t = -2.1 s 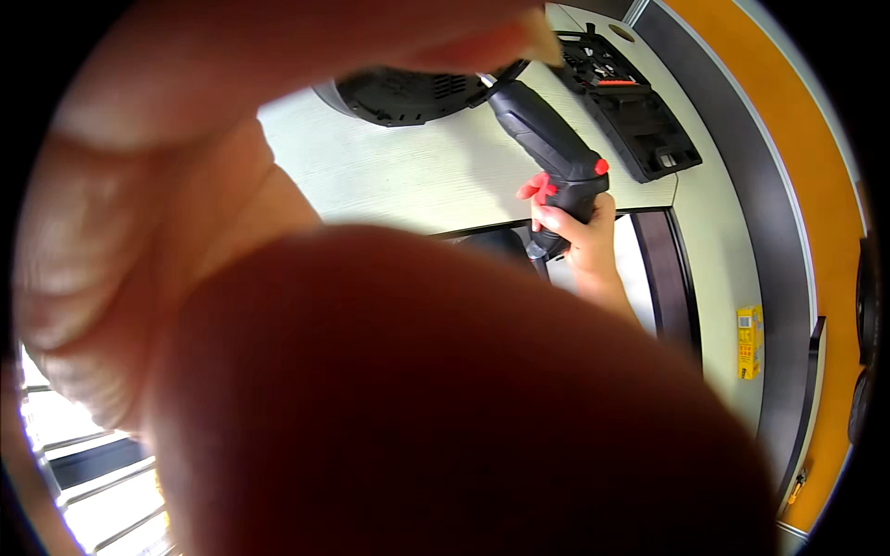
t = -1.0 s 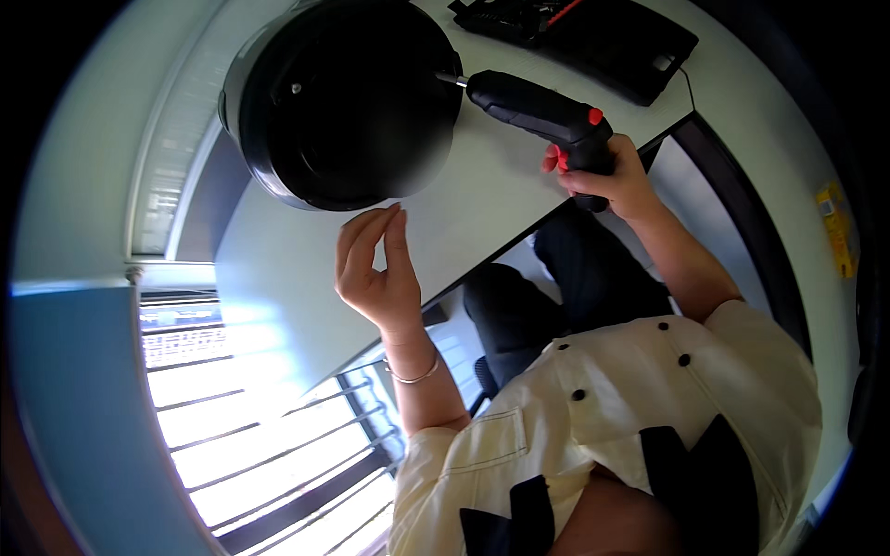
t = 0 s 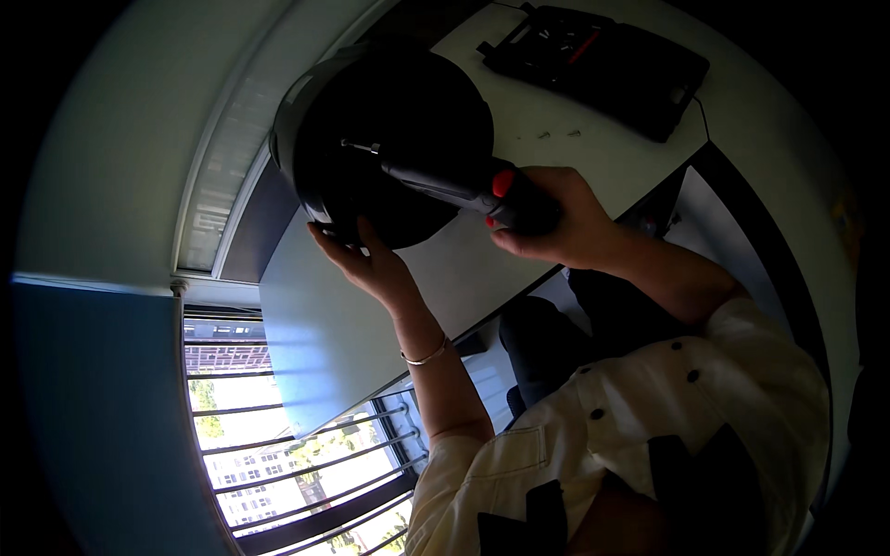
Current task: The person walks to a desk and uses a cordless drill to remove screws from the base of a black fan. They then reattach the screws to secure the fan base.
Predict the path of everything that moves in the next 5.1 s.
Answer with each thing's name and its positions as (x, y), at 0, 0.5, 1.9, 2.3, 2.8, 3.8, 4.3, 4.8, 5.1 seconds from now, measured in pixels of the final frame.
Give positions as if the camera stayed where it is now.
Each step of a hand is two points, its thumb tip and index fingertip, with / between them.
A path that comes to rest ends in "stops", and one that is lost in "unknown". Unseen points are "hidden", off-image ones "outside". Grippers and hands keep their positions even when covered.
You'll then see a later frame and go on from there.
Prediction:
black and red cordless drill: (470, 183) (469, 186) (461, 185) (512, 178) (516, 228) (468, 181) (465, 177) (462, 180) (460, 191)
left hand: (361, 219)/(310, 222) (362, 220)/(310, 221) (363, 221)/(311, 221) (403, 240)/(364, 233) (552, 272)/(527, 236) (447, 266)/(441, 254) (390, 247)/(349, 246) (396, 248)/(353, 246) (397, 249)/(355, 246)
right hand: (501, 244)/(500, 215) (501, 244)/(494, 216) (500, 235)/(498, 211) (536, 246)/(528, 226) (553, 296)/(541, 275) (500, 240)/(502, 223) (498, 238)/(506, 221) (501, 233)/(507, 216) (505, 234)/(501, 204)

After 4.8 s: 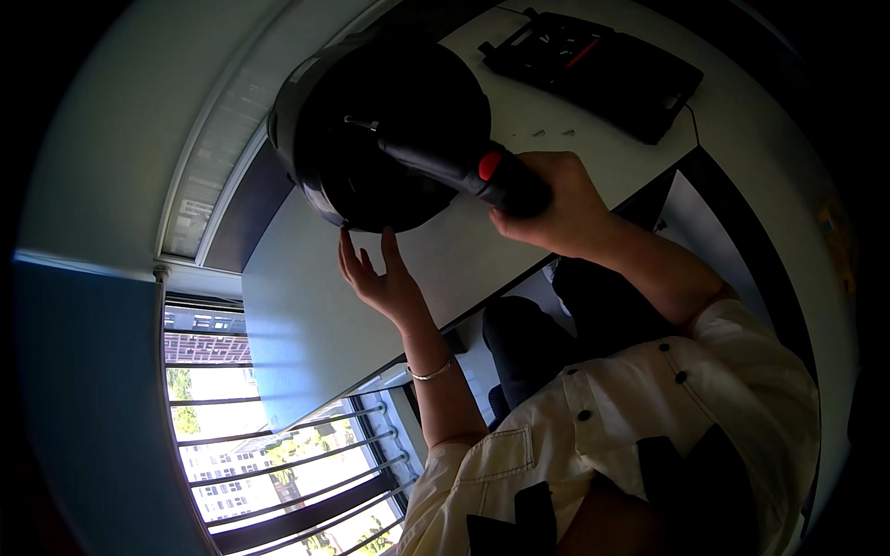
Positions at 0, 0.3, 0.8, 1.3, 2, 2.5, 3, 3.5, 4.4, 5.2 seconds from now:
black and red cordless drill: (462, 164) (459, 174) (465, 171) (511, 153) (546, 169) (568, 161) (575, 159) (572, 158) (647, 130) (549, 215)
left hand: (388, 232)/(344, 229) (389, 234)/(347, 229) (395, 240)/(364, 233) (372, 148)/(350, 146) (351, 116)/(337, 132) (349, 119)/(346, 125) (347, 117)/(340, 131) (346, 114)/(339, 128) (519, 173)/(520, 168) (577, 276)/(549, 217)
right hand: (497, 218)/(503, 201) (501, 218)/(499, 189) (506, 215)/(500, 186) (523, 217)/(528, 200) (560, 228)/(567, 214) (577, 222)/(577, 205) (585, 219)/(585, 205) (584, 219)/(589, 206) (648, 174)/(630, 164) (584, 261)/(580, 223)

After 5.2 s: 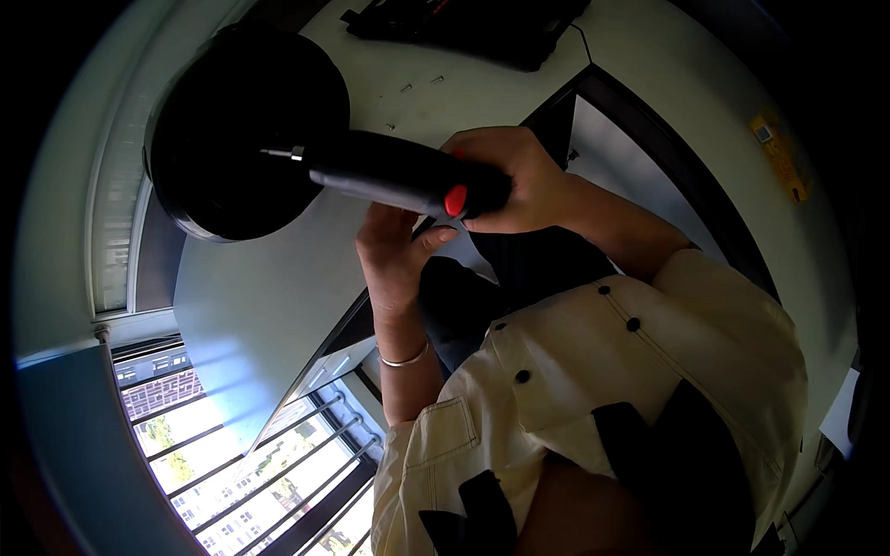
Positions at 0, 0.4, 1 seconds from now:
black and red cordless drill: (410, 175) (386, 228) (427, 122)
left hand: (458, 233)/(416, 176) (443, 276)/(405, 216) (451, 270)/(428, 225)
right hand: (462, 215)/(447, 174) (437, 257)/(417, 212) (462, 182)/(453, 149)

